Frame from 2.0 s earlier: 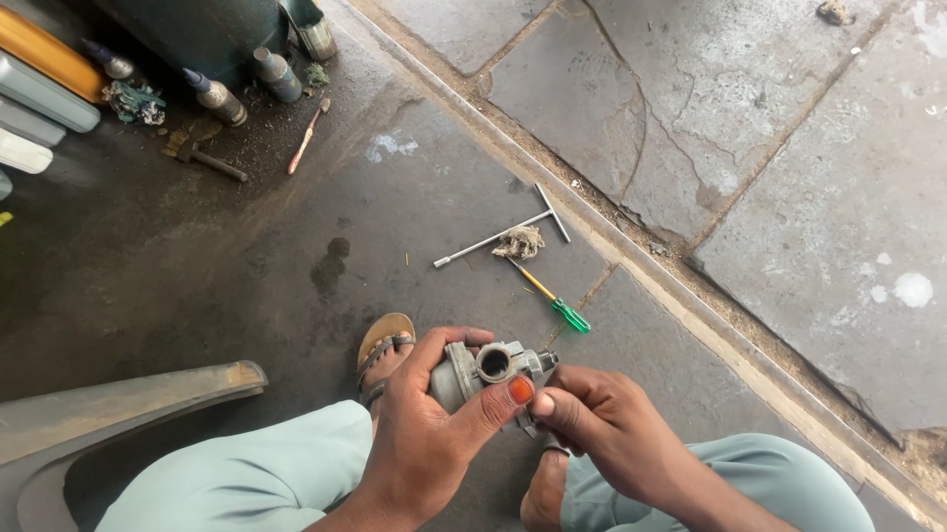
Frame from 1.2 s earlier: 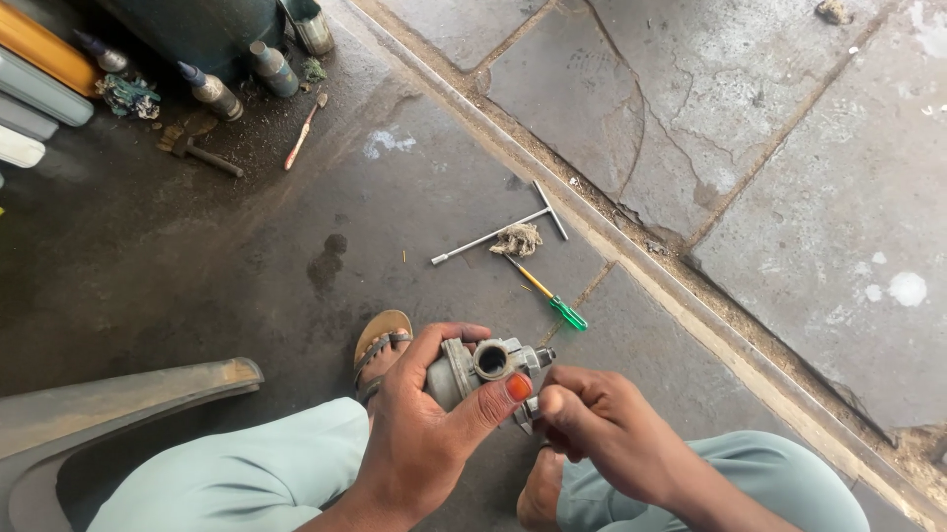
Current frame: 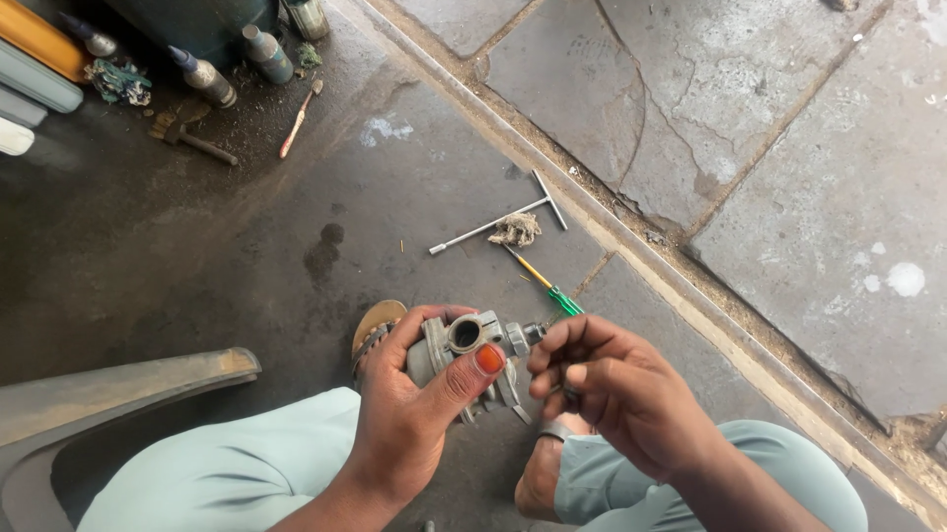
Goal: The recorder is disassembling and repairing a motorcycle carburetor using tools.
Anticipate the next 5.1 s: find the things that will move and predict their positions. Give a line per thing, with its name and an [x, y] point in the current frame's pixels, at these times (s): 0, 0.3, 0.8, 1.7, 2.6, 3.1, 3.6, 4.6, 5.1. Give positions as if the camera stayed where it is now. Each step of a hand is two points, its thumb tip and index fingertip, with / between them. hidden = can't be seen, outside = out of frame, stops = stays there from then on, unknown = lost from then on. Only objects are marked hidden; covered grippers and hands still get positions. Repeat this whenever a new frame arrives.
grey metal carburetor: [465, 355] [458, 352] [455, 389] [525, 416] [467, 363] [450, 351] [477, 390] [464, 354] [479, 365]
flat metal lever strip: [512, 398] [511, 396] hidden hidden [474, 401] [500, 362] [497, 374] [492, 398] [514, 409]
small metal plunger fitting: [570, 395] [593, 372] [560, 370] hidden hidden hidden hidden hidden hidden
left hand: [487, 357]/[482, 333] [478, 357]/[474, 333] [425, 367]/[470, 326] [555, 462]/[545, 383] [503, 375]/[484, 334] [406, 309]/[456, 313] [443, 344]/[500, 347] [491, 351]/[470, 330] [495, 369]/[490, 346]
right hand: [576, 375]/[547, 348] [601, 358]/[577, 324] [580, 377]/[557, 346] [534, 346]/[507, 373] [526, 417]/[524, 407] [535, 371]/[525, 334] [526, 395]/[529, 370] [511, 415]/[510, 400] [566, 374]/[566, 332]

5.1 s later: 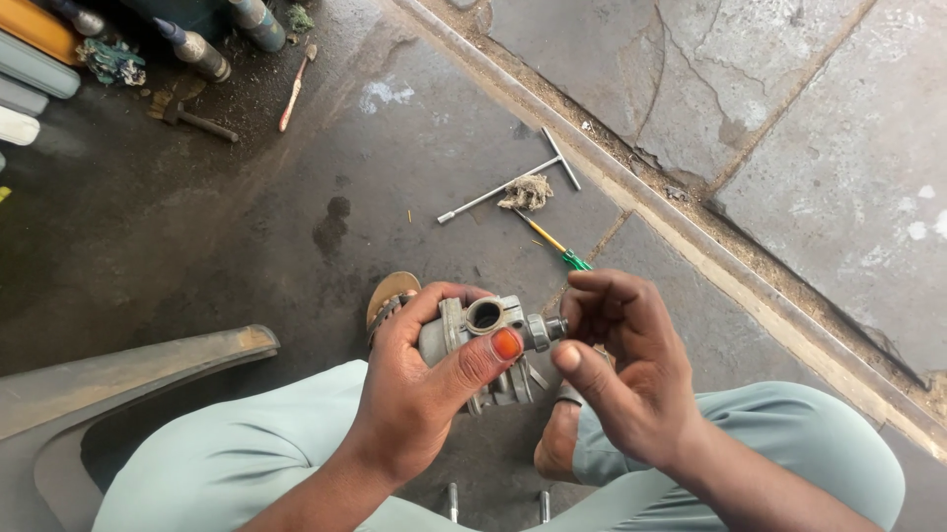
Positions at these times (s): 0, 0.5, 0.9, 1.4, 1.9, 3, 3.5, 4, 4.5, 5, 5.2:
grey metal carburetor: [482, 338] [502, 371] [499, 366] [487, 421] [460, 369] [437, 350] [447, 341] [374, 289] [383, 313] [414, 349] [413, 353]
small green-handled screwdriver: hidden hidden hidden hidden hidden hidden [477, 339] [503, 319] [567, 269] [516, 409] [522, 413]
flat metal lever strip: [534, 375] hidden hidden hidden hidden hidden [505, 355] stops
left hand: [498, 342]/[495, 317] [523, 376]/[523, 351] [517, 370]/[517, 348] [433, 364]/[524, 362] [390, 321]/[490, 311] [380, 291]/[445, 311] [403, 325]/[474, 297] [345, 299]/[403, 262] [390, 325]/[390, 253] [383, 327]/[412, 280] [374, 320]/[407, 281]
right hand: [576, 345]/[577, 299] [541, 411]/[558, 352] [546, 413]/[556, 356] [567, 396]/[585, 368] [556, 334]/[564, 317] [523, 299]/[510, 300] [477, 325]/[475, 318] [464, 313]/[471, 291] [575, 281]/[564, 243] [541, 429]/[531, 397] [541, 436]/[534, 402]

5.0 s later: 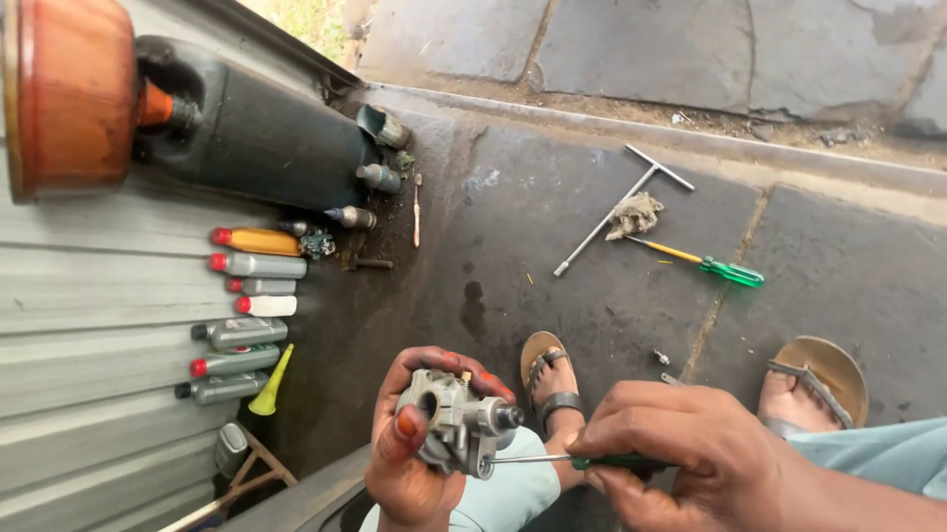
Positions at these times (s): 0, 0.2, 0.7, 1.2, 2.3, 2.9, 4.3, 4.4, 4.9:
grey metal carburetor: [456, 423] [459, 426] [463, 428] [467, 422] [493, 428] [481, 425] [467, 412] [466, 411] [492, 433]
small green-handled screwdriver: [580, 460] [572, 465] [571, 473] [544, 465] [561, 472] [591, 462] [557, 479] [560, 478] [581, 494]
left hand: [409, 414]/[454, 363] [403, 411]/[452, 365] [402, 409]/[454, 367] [424, 406]/[462, 361] [458, 401]/[482, 369] [439, 394]/[472, 367] [410, 374]/[450, 362] [409, 376]/[445, 363] [443, 402]/[471, 381]
right hand: [609, 478]/[587, 446] [599, 486]/[571, 452] [606, 488]/[577, 465] [606, 487]/[575, 474] [575, 463]/[577, 473] [591, 490]/[593, 471] [568, 523]/[566, 489] [567, 524]/[564, 485] [589, 508]/[579, 490]

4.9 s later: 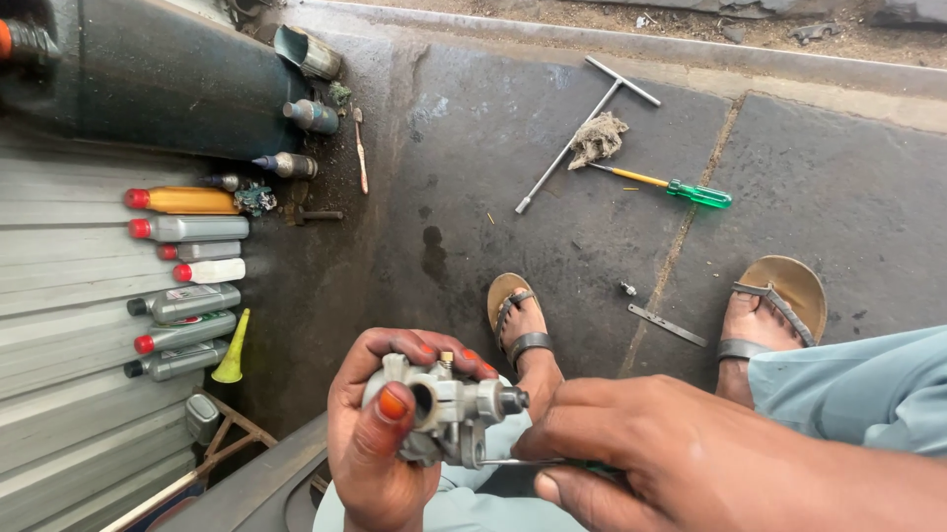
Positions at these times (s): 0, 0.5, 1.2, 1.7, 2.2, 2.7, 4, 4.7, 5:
grey metal carburetor: [444, 411] [457, 418] [435, 451] [468, 432] [449, 411] [427, 396] [449, 398] [478, 407] [479, 403]
small green-handled screwdriver: [547, 464] [515, 479] [513, 480] [529, 448] [583, 388] [551, 451] [597, 443] [545, 451] [546, 458]
left hand: [378, 387]/[419, 355] [392, 389]/[436, 360] [379, 460]/[379, 403] [453, 451]/[434, 411] [387, 399]/[416, 368] [337, 352]/[401, 343] [365, 359]/[429, 368] [423, 384]/[455, 371] [408, 372]/[453, 373]
right hand: [554, 481]/[543, 460] [540, 499]/[550, 506] [538, 487]/[521, 475] [536, 489]/[530, 508] [568, 449]/[531, 352] [603, 484]/[518, 422] [601, 483]/[561, 445] [586, 494]/[568, 471] [595, 474]/[567, 441]

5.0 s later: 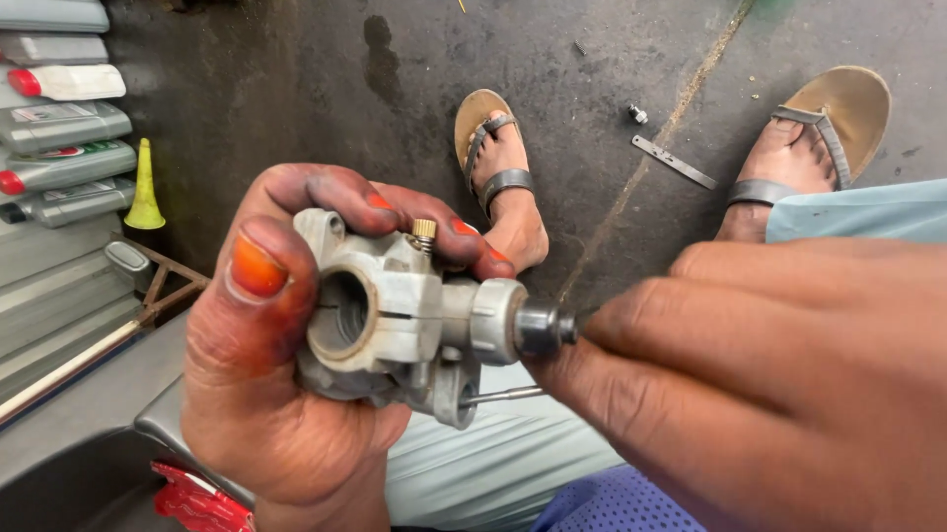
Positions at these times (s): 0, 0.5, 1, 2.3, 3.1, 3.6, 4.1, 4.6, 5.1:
grey metal carburetor: [407, 318] [304, 333] [323, 324] [342, 365] [364, 317] [426, 319] [338, 317] [337, 331] [327, 347]
small green-handled screwdriver: [515, 393] [554, 377] [467, 410] [496, 447] [539, 412] [584, 376] [562, 368] [568, 385] [582, 388]
left hand: [257, 269]/[361, 269] [235, 227]/[345, 239] [119, 235]/[300, 256] [178, 331]/[314, 309] [168, 300]/[308, 291] [330, 318]/[362, 291] [153, 268]/[293, 290] [149, 268]/[289, 299] [162, 295]/[277, 295]
right hand: [590, 414]/[549, 368] [607, 387]/[557, 350] [582, 367]/[529, 323] [801, 406]/[760, 359] unknown

